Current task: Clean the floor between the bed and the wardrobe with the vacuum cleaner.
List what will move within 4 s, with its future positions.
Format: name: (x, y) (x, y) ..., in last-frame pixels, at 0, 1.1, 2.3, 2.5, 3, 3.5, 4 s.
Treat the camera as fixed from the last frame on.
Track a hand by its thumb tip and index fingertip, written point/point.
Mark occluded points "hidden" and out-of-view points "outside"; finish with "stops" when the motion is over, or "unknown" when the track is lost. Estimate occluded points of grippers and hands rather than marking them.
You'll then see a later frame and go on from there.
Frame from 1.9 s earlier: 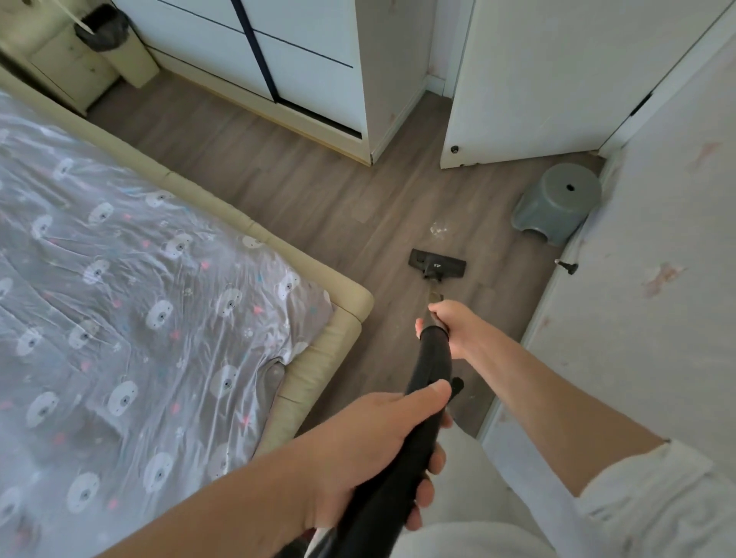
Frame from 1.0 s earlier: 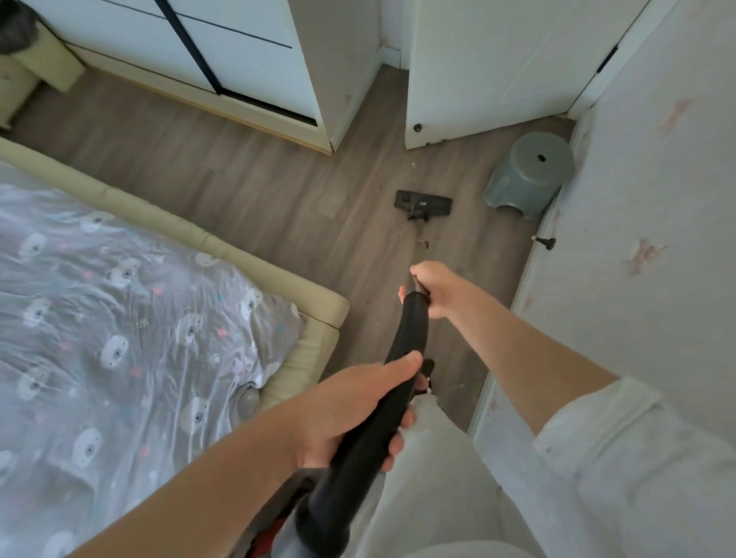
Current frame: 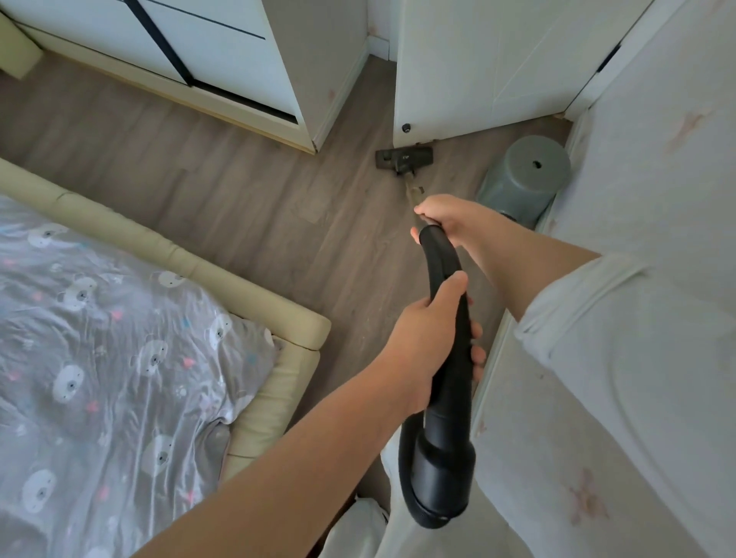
vacuum wand with black handle, hose and floor nozzle: (435, 239) (499, 424) (421, 302) (455, 286) (523, 390) (530, 306) (384, 373)
gray-green plastic stool: (526, 178) (526, 178) (526, 178) (526, 178) (526, 178) (545, 145) (533, 142)
left hand: (469, 278)/(477, 310) (531, 557)/outside (448, 371)/(444, 406) (489, 348)/(479, 391) (563, 504)/(533, 538) (558, 366)/(547, 398) (376, 493)/(388, 517)
right hand: (414, 215)/(417, 215) (484, 354)/(487, 359) (405, 260)/(409, 265) (438, 251)/(441, 254) (504, 332)/(505, 332) (515, 268)/(514, 274) (385, 320)/(388, 314)

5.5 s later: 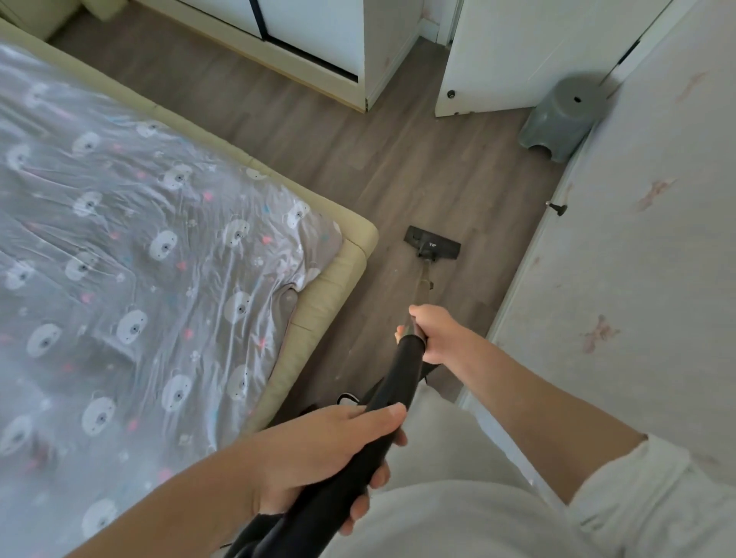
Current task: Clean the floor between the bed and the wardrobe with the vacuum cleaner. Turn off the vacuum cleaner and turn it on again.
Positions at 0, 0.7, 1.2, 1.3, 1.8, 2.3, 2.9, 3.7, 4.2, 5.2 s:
vacuum wand with black handle, hose and floor nozzle: (411, 347) (439, 311) (277, 426) (264, 449) (273, 438) (268, 450) (267, 472) outside outside (347, 351)
red and black vacuum cleaner canister: (399, 307) (399, 307) (399, 307) (399, 307) (253, 534) (264, 538) outside outside outside hidden
left hand: (408, 410)/(401, 448) (430, 360)/(412, 361) (286, 439)/(265, 419) (267, 464)/(246, 447) (266, 528)/(253, 537) (260, 535)/(261, 528) outside outside outside (307, 412)/(295, 418)
right hand: (406, 310)/(400, 316) (452, 290)/(454, 290) (285, 443)/(268, 438) (275, 463)/(267, 457) (282, 449)/(282, 440) (278, 459)/(276, 455) (274, 484)/(276, 471) outside outside (355, 328)/(353, 320)

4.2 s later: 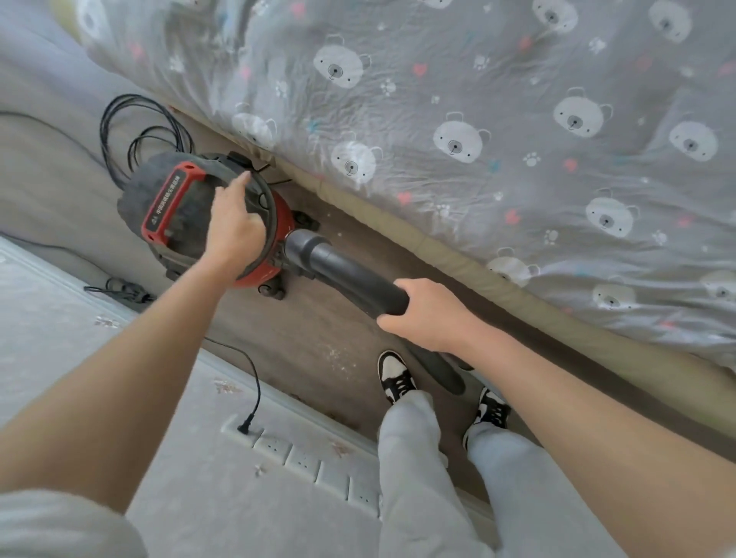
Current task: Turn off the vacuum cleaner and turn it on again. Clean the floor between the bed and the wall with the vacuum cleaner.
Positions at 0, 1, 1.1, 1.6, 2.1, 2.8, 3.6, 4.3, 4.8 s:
vacuum wand with black handle, hose and floor nozzle: (394, 303) outside outside outside outside outside outside outside outside
left hand: (250, 218)/(246, 175) outside outside unknown
right hand: (382, 320)/(398, 316) outside outside outside outside outside outside outside outside

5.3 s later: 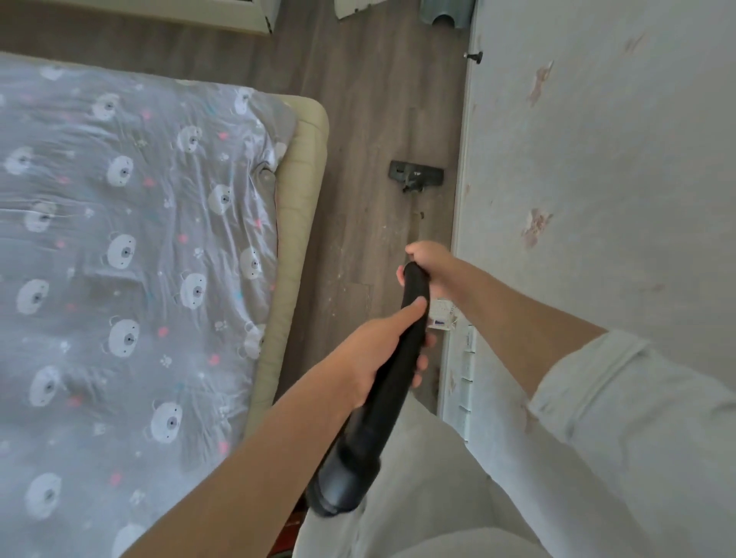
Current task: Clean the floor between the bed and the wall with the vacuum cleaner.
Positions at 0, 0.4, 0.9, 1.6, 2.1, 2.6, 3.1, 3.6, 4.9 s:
vacuum wand with black handle, hose and floor nozzle: (416, 274) (301, 472) (340, 382) (292, 448) (340, 371) (342, 415) outside (370, 543) (376, 521)
left hand: (432, 304)/(436, 331) outside (352, 447)/(356, 491) outside (361, 434)/(373, 447) (363, 494)/(368, 506) outside outside outside
right hand: (405, 254)/(405, 257) (306, 405)/(308, 409) (334, 337)/(337, 343) (288, 400)/(304, 385) (329, 334)/(330, 340) (332, 371)/(335, 370) outside (358, 459)/(362, 472) (374, 448)/(376, 449)

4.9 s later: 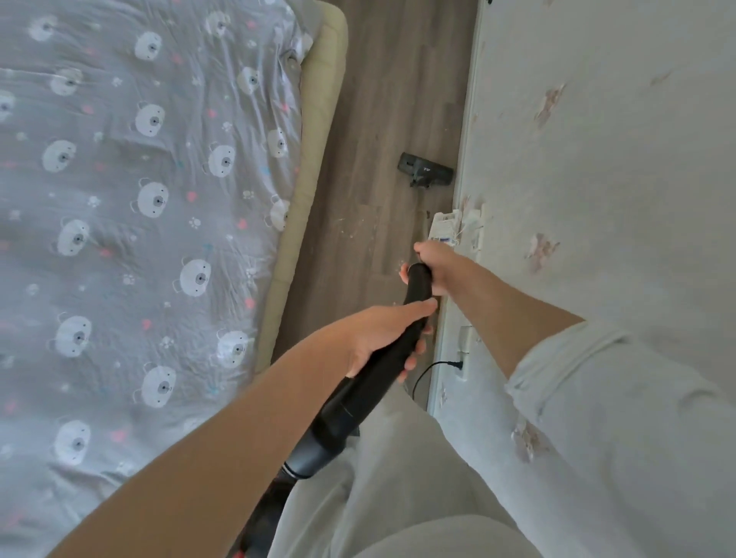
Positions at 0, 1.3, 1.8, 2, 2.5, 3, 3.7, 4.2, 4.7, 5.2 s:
vacuum wand with black handle, hose and floor nozzle: (420, 277) (371, 302) (326, 471) (301, 554) (361, 394) (274, 523) (393, 368) (403, 429) outside (340, 532)
left hand: (440, 307)/(430, 338) (407, 337)/(409, 371) outside outside (388, 458)/(390, 487) outside (438, 430)/(430, 466) (447, 517)/outside outside outside
right hand: (410, 250)/(410, 257) (352, 273)/(350, 276) (319, 403)/(314, 407) (301, 464)/(299, 461) (346, 343)/(351, 354) (279, 453)/(301, 420) (371, 324)/(374, 331) (382, 377)/(381, 380) (360, 503)/(360, 520) (354, 467)/(348, 462)

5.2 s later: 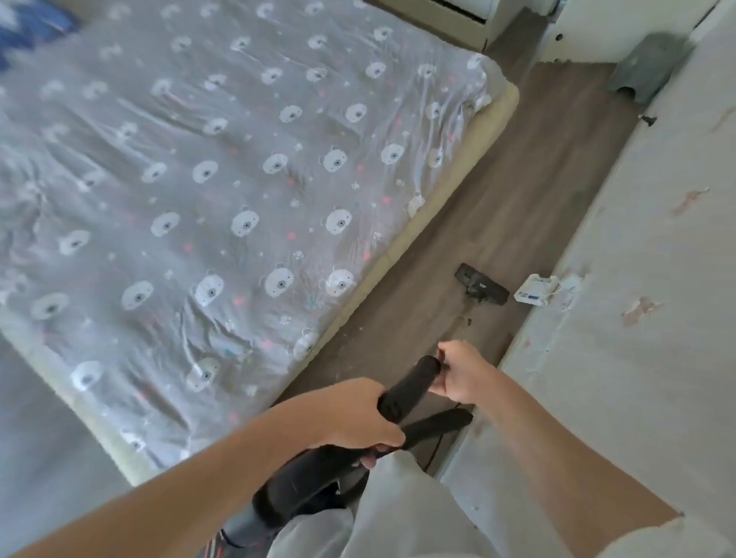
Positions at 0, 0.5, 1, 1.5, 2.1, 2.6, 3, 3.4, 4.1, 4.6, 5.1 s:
vacuum wand with black handle, hose and floor nozzle: (424, 370) (254, 441) (240, 466) (247, 483) (233, 511) (210, 525) (183, 522) (234, 425) (400, 444) (414, 448) outside
red and black vacuum cleaner canister: (221, 543) (221, 543) (197, 553) outside outside outside outside outside hidden hidden hidden
left hand: (402, 438)/(397, 427) (260, 457)/(246, 441) (208, 537)/(204, 547) (225, 533)/(223, 541) outside outside (86, 554)/outside (206, 472)/(183, 483) (391, 534)/(373, 530) (412, 521)/(384, 552) outside
right hand: (436, 353)/(426, 357) (248, 470)/(248, 458) (246, 486)/(254, 468) (255, 498)/(255, 491) (236, 534)/(241, 519) (212, 548)/(216, 534) (202, 534)/(202, 522) (234, 461)/(250, 421) (400, 403)/(402, 406) (416, 405)/(416, 408) (312, 556)/outside

